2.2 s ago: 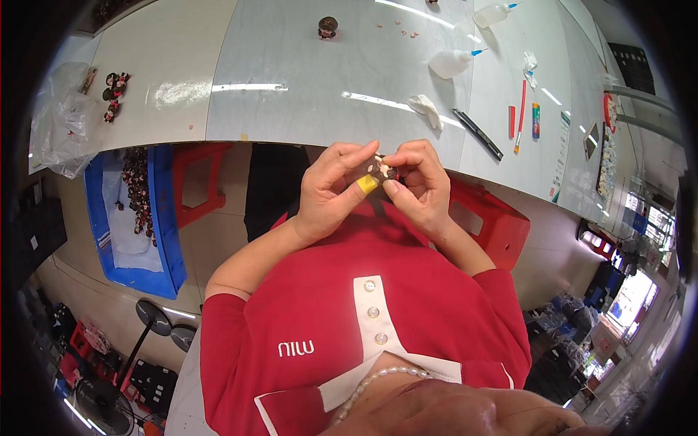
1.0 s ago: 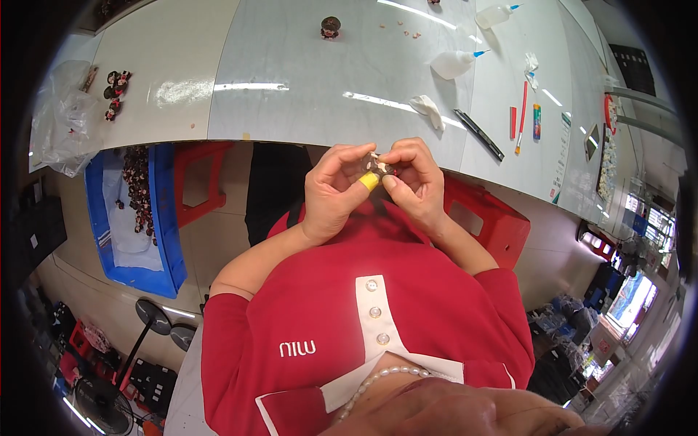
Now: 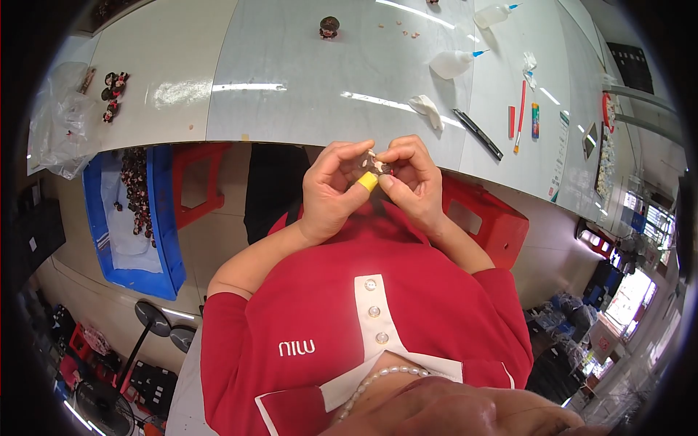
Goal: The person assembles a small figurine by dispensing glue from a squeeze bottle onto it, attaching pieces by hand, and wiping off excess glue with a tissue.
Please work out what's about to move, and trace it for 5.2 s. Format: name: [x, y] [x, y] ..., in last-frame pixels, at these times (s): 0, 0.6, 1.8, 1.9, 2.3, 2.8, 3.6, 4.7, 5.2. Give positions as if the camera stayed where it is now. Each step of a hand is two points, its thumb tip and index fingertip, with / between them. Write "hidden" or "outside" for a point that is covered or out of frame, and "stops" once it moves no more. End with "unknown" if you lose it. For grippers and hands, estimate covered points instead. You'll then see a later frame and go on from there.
small brown-haired doll figurine: [375, 165] [372, 164] [384, 183] [382, 183] [382, 188] [378, 208] [372, 212] [368, 218] [367, 217]
left hand: [367, 182]/[371, 145] [367, 178]/[367, 145] [374, 198]/[386, 165] [375, 201]/[388, 166] [370, 203]/[388, 173] [364, 218]/[383, 196] [359, 217]/[369, 201] [355, 224]/[356, 220] [354, 222]/[356, 219]
right hand: [385, 180]/[383, 161] [381, 177]/[380, 160] [391, 184]/[381, 165] [389, 186]/[379, 168] [392, 189]/[384, 184] [384, 207]/[377, 204] [375, 217]/[373, 210] [370, 223]/[370, 219] [369, 223]/[368, 218]

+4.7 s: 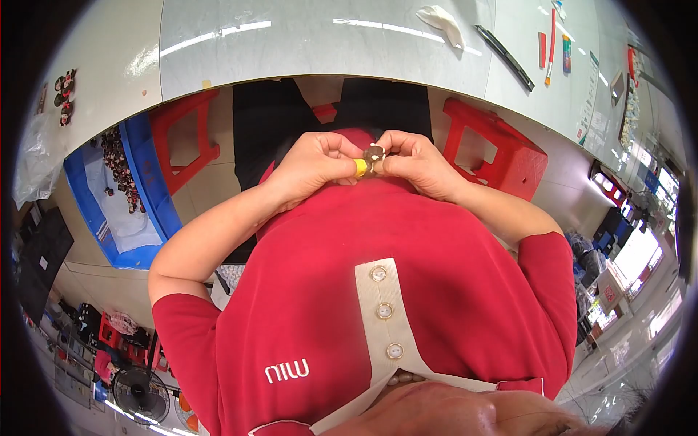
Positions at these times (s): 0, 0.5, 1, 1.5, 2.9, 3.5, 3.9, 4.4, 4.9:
small brown-haired doll figurine: [373, 158] [373, 157] [372, 155] [372, 153] [377, 151] [379, 121] [389, 115] [378, 113] [373, 118]
left hand: [357, 167]/[358, 161] [356, 165]/[358, 160] [357, 163]/[358, 158] [358, 162]/[359, 156] [362, 156]/[364, 151] [367, 140]/[370, 110] [381, 121]/[385, 93] [365, 109]/[374, 83] [364, 114]/[379, 84]
right hand: [376, 165]/[377, 159] [375, 165]/[373, 158] [374, 165]/[372, 158] [373, 162]/[371, 156] [381, 157]/[376, 150] [384, 137]/[382, 103] [387, 134]/[398, 106] [407, 122]/[402, 107] [396, 113]/[393, 102]

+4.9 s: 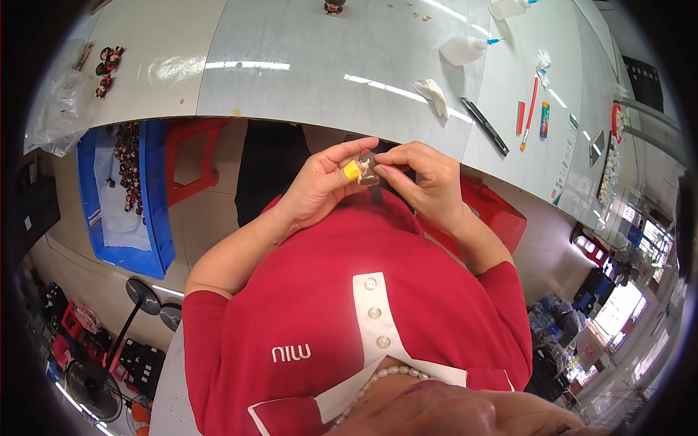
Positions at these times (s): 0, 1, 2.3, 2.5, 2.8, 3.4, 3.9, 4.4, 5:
small brown-haired doll figurine: [366, 169] [369, 170] [367, 175] [366, 172] [367, 172] [376, 155] [384, 159] [399, 153] [399, 152]
left hand: [360, 165]/[375, 142] [360, 167]/[372, 146] [360, 170]/[376, 152] [358, 165]/[376, 147] [358, 163]/[371, 137] [369, 151]/[371, 119] [378, 152]/[380, 122] [383, 145]/[394, 121] [381, 139]/[395, 123]
right hand: [385, 168]/[383, 158] [384, 171]/[384, 159] [382, 172]/[383, 167] [383, 172]/[382, 158] [381, 174]/[369, 152] [389, 178]/[383, 135] [387, 185]/[388, 142] [393, 178]/[396, 133] [385, 178]/[390, 126]

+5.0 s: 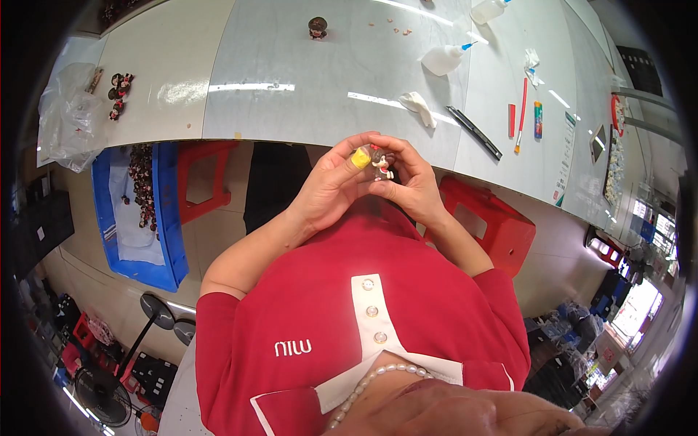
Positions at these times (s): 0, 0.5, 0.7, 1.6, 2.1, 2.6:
right hand: [370, 189]/[373, 140] [373, 189]/[373, 143] [373, 187]/[373, 144] [361, 194]/[381, 145] [376, 174]/[384, 149] [380, 166]/[381, 150]

